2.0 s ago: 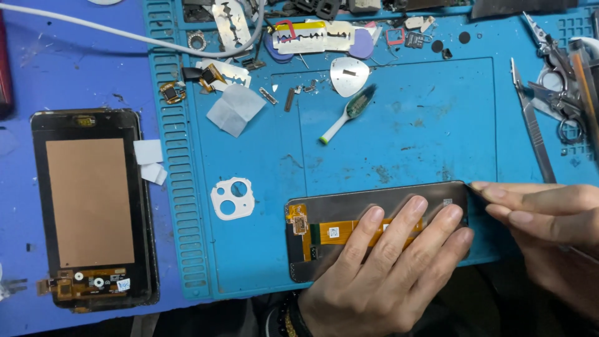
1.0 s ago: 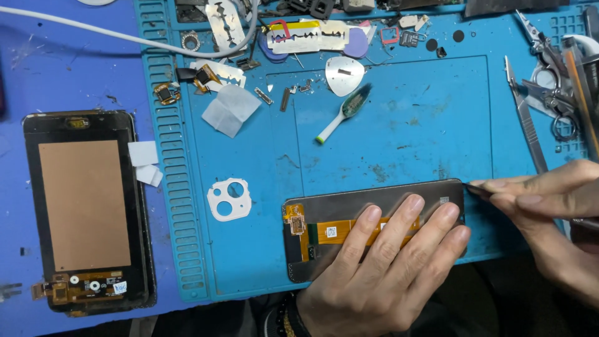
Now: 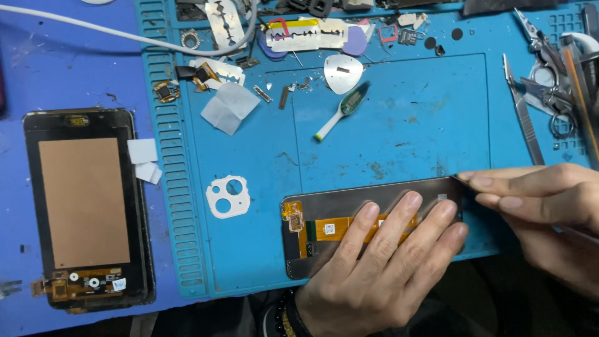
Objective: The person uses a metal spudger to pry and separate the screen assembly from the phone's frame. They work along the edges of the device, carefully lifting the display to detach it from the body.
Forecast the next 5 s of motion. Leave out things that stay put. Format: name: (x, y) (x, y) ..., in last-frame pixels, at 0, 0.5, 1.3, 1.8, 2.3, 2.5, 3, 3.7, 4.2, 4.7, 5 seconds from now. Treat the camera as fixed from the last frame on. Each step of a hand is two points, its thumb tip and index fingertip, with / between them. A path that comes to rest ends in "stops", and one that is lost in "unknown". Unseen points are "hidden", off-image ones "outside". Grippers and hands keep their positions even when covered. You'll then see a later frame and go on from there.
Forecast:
metal spudger: (532, 213) (533, 214) (537, 214) (538, 214) (536, 218) (530, 216) (535, 220) (530, 213) (533, 215) (526, 212) (540, 223)
left hand: (450, 251)/(464, 223) (453, 250)/(464, 221) (455, 250)/(468, 225) (458, 248)/(468, 224) (455, 252)/(468, 225) (453, 251)/(466, 223) (458, 249)/(468, 224) (459, 253)/(469, 223) (458, 250)/(470, 223) (453, 255)/(465, 224) (465, 249)/(473, 225)
right hand: (505, 232)/(483, 203) (497, 212)/(488, 208) (493, 204)/(499, 223) (496, 201)/(488, 205) (500, 206)/(487, 213) (499, 212)/(490, 209) (498, 216)/(481, 203) (497, 226)/(485, 205) (500, 216)/(489, 203) (487, 201)/(470, 191) (532, 227)/(500, 202)

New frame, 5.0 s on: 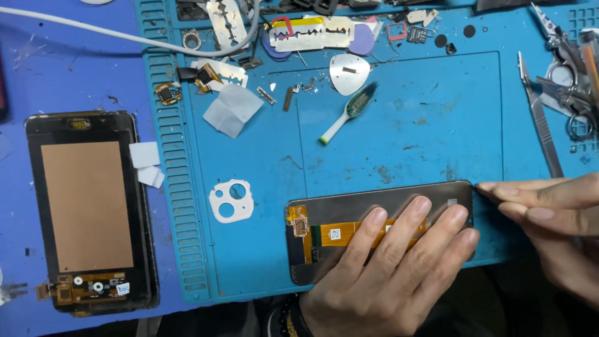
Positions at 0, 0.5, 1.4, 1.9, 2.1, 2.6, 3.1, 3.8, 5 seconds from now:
metal spudger: (548, 225) (539, 221) (535, 214) (535, 215) (534, 212) (530, 213) (547, 206) (502, 190) (571, 187)
left hand: (468, 252)/(476, 228) (463, 247)/(468, 227) (457, 254)/(467, 225) (455, 256)/(467, 227) (456, 259)/(468, 228) (452, 261)/(467, 228) (461, 247)/(470, 226) (466, 253)/(473, 229) (469, 249)/(478, 231)
right hand: (539, 229)/(506, 203) (517, 235)/(500, 203) (492, 208)/(478, 192) (490, 202)/(482, 198) (503, 218)/(483, 203) (490, 210)/(495, 216) (529, 197)/(536, 196) (475, 189)/(468, 174) (592, 210)/(532, 182)

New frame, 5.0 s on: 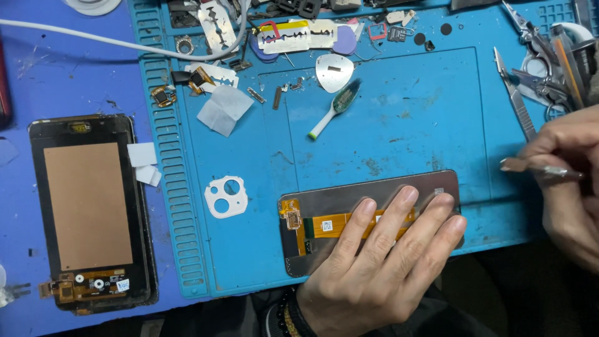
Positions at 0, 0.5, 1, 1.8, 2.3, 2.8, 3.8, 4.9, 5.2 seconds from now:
metal spudger: (557, 172) (566, 188) (527, 177) (531, 196) (523, 190) (531, 194) (527, 189) (528, 181) (530, 180)
left hand: (456, 234)/(463, 215) (461, 230)/(465, 208) (460, 238)/(456, 196) (443, 251)/(451, 206) (440, 250)/(450, 204) (444, 256)/(451, 204) (446, 253)/(453, 208) (436, 234)/(445, 202) (442, 230)/(447, 202)
right hand: (577, 192)/(521, 169) (548, 141)/(528, 157) (509, 173)/(520, 179) (531, 180)/(509, 190) (530, 180)/(520, 187) (535, 188)/(526, 188) (534, 187)/(526, 180) (539, 183)/(523, 175) (528, 176)/(498, 175)

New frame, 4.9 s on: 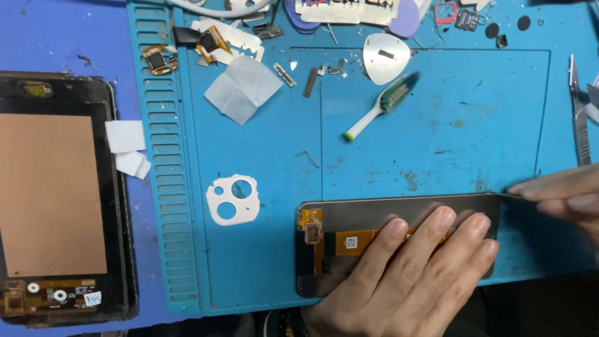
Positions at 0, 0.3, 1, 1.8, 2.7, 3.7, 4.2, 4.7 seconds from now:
metal spudger: (557, 206) (557, 203) (543, 202) (552, 196) (556, 196) (542, 212) (565, 202) (530, 213)
left hand: (477, 273)/(496, 237) (486, 269)/(499, 238) (476, 275)/(494, 234) (481, 276)/(494, 239) (484, 288)/(503, 240) (481, 290)/(504, 242) (433, 284)/(450, 245) (434, 278)/(444, 235)
right hand: (568, 209)/(554, 199) (556, 199)/(520, 192) (521, 204)/(487, 194) (541, 195)/(509, 186) (569, 187)/(511, 183) (490, 216)/(465, 206) (560, 207)/(543, 191) (498, 219)/(481, 215)

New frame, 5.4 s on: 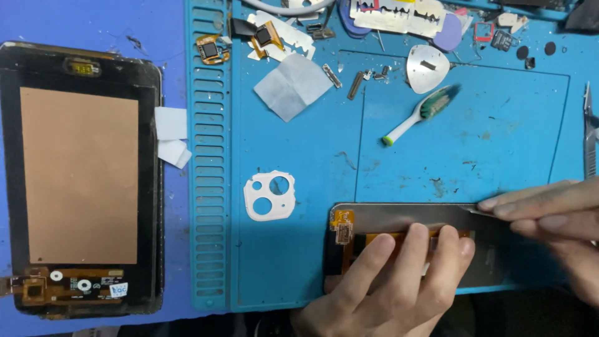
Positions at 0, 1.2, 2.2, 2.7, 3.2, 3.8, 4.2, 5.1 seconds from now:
metal spudger: (543, 228) (541, 214) (522, 213) (523, 216) (565, 217) (592, 219) outside (591, 234)
left hand: (474, 256)/(464, 228) (475, 248)/(454, 233) (447, 252)/(459, 220) (445, 266)/(462, 225) (459, 249)/(469, 238) (466, 255)/(481, 248) (460, 259)/(485, 251) (446, 273)/(475, 251)
right hand: (545, 229)/(539, 219) (496, 221)/(489, 220) (458, 207)/(482, 211) (463, 214)/(477, 218) (512, 209)/(487, 216) (544, 215)/(524, 210) (557, 197)/(542, 210) (549, 224)/(538, 230)

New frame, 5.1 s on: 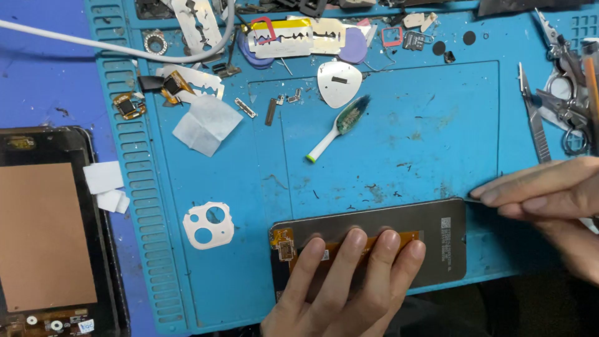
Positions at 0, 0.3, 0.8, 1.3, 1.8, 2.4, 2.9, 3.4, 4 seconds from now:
metal spudger: (548, 212) (547, 212) (538, 210) (542, 210) (483, 227) (500, 219) (512, 186) (469, 195) (479, 195)
left hand: (406, 266)/(420, 243) (404, 266)/(420, 243) (406, 267)/(420, 242) (408, 256)/(421, 250) (391, 281)/(402, 251) (402, 264)/(405, 249) (399, 256)/(402, 245) (397, 259)/(402, 240) (395, 254)/(400, 237)
right hand: (508, 207)/(498, 213) (512, 207)/(494, 204) (508, 206)/(493, 202) (506, 208)/(503, 202) (415, 218)/(433, 213) (445, 204)/(448, 214) (457, 194)/(453, 188) (419, 204)/(433, 208) (437, 188)/(429, 200)

